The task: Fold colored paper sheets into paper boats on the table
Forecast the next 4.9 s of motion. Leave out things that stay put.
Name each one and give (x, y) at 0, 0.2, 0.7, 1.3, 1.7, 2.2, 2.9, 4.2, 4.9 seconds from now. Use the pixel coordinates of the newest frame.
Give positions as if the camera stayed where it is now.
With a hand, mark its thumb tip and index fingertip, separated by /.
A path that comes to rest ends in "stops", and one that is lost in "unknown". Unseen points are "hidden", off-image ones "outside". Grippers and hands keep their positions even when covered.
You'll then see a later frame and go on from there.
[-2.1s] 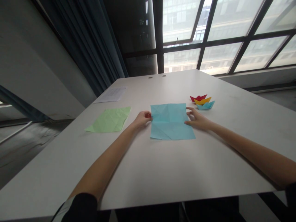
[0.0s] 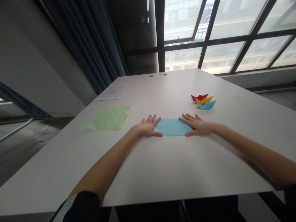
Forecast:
left hand: (162, 136)/(160, 118) (157, 137)/(158, 118) (156, 137)/(157, 118) unknown

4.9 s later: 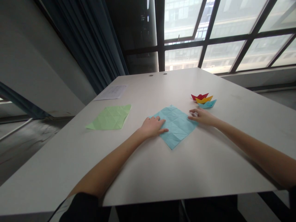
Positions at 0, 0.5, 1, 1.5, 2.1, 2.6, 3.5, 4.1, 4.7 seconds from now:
left hand: (168, 129)/(165, 121) (156, 119)/(154, 114) (154, 121)/(157, 118) (154, 121)/(154, 118) (150, 121)/(154, 119) (150, 121)/(156, 121) (147, 120)/(155, 121) (166, 124)/(164, 120) (168, 129)/(163, 120)
right hand: (188, 117)/(189, 113) (188, 119)/(188, 114) (190, 119)/(189, 114) (190, 118)/(189, 114) (193, 116)/(192, 116) (187, 123)/(180, 121) (181, 139)/(178, 142) stops

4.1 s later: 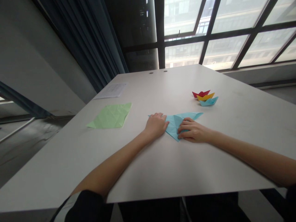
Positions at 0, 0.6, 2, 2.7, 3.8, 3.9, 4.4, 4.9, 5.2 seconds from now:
left hand: (167, 122)/(166, 117) (170, 127)/(164, 118) (170, 126)/(161, 116) (169, 127)/(160, 117) (173, 127)/(167, 118) (174, 129)/(167, 117) (160, 121)/(156, 114) (159, 121)/(158, 113) (156, 119)/(157, 111)
right hand: (183, 136)/(179, 139) (183, 136)/(179, 139) (184, 133)/(181, 115) (190, 122)/(183, 119) (189, 117)/(186, 113) (189, 118)/(186, 115) (188, 119)/(187, 120) (189, 117)/(189, 107) (190, 116)/(189, 109)

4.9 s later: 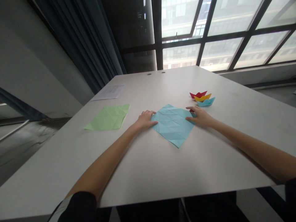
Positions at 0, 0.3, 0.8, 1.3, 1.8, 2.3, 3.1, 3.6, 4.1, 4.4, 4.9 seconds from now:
light blue paper sheet: (173, 123) (173, 124) (171, 118) (172, 117) (173, 118) (175, 122) stops
left hand: (157, 122)/(156, 114) (154, 120)/(155, 112) (151, 118)/(152, 118) (151, 117)/(155, 117) (150, 116)/(154, 116) (150, 118)/(157, 119) stops
right hand: (187, 118)/(186, 108) (187, 117)/(187, 110) (191, 116)/(191, 115) (189, 112)/(187, 108) (193, 113)/(193, 113) (188, 113)/(183, 106) (181, 135)/(177, 137) (181, 137)/(177, 140) (183, 139)/(178, 141) stops

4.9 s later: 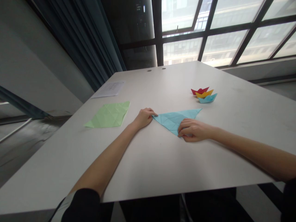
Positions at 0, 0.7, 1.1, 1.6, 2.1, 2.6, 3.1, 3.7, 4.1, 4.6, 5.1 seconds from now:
light blue paper sheet: (175, 120) (175, 120) (175, 120) (175, 122) (177, 122) (177, 122) (180, 117) (174, 110) (176, 114) stops
left hand: (150, 117)/(157, 116) (166, 121)/(158, 116) (166, 122)/(157, 116) (167, 121)/(157, 116) (167, 122)/(157, 115) (163, 118)/(156, 115) (156, 112)/(155, 110) (162, 109)/(148, 96) (160, 107)/(157, 101) (165, 110)/(164, 106) (165, 109)/(164, 105)
right hand: (184, 136)/(180, 139) (185, 136)/(181, 139) (180, 129)/(177, 130) (182, 126)/(178, 113) (193, 121)/(188, 108) (194, 121)/(187, 116) (193, 105)/(192, 108) (193, 103)/(193, 102) (192, 105)/(188, 103) (190, 109)/(186, 104) (189, 108)/(187, 105)

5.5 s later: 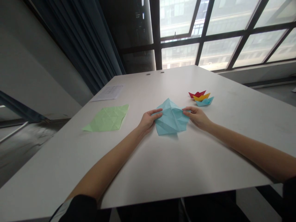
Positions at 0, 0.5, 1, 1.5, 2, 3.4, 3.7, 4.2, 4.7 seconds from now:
light blue paper sheet: (171, 118) (171, 122) (171, 122) (174, 130) (169, 126) (168, 123) (169, 120) (174, 120) (172, 125)
left hand: (163, 114)/(162, 110) (164, 114)/(162, 112) (164, 113)/(164, 113) (171, 119)/(170, 119) (166, 114)/(163, 118) (163, 110)/(159, 113) (165, 114)/(160, 114) (166, 124)/(168, 122) (170, 131)/(169, 129)
right hand: (183, 112)/(182, 111) (181, 116)/(181, 114) (181, 117)/(178, 113) (179, 120)/(177, 115) (182, 117)/(174, 121) (177, 125)/(173, 122) (177, 122)/(175, 120) (182, 112)/(185, 109) (178, 126)/(174, 126)

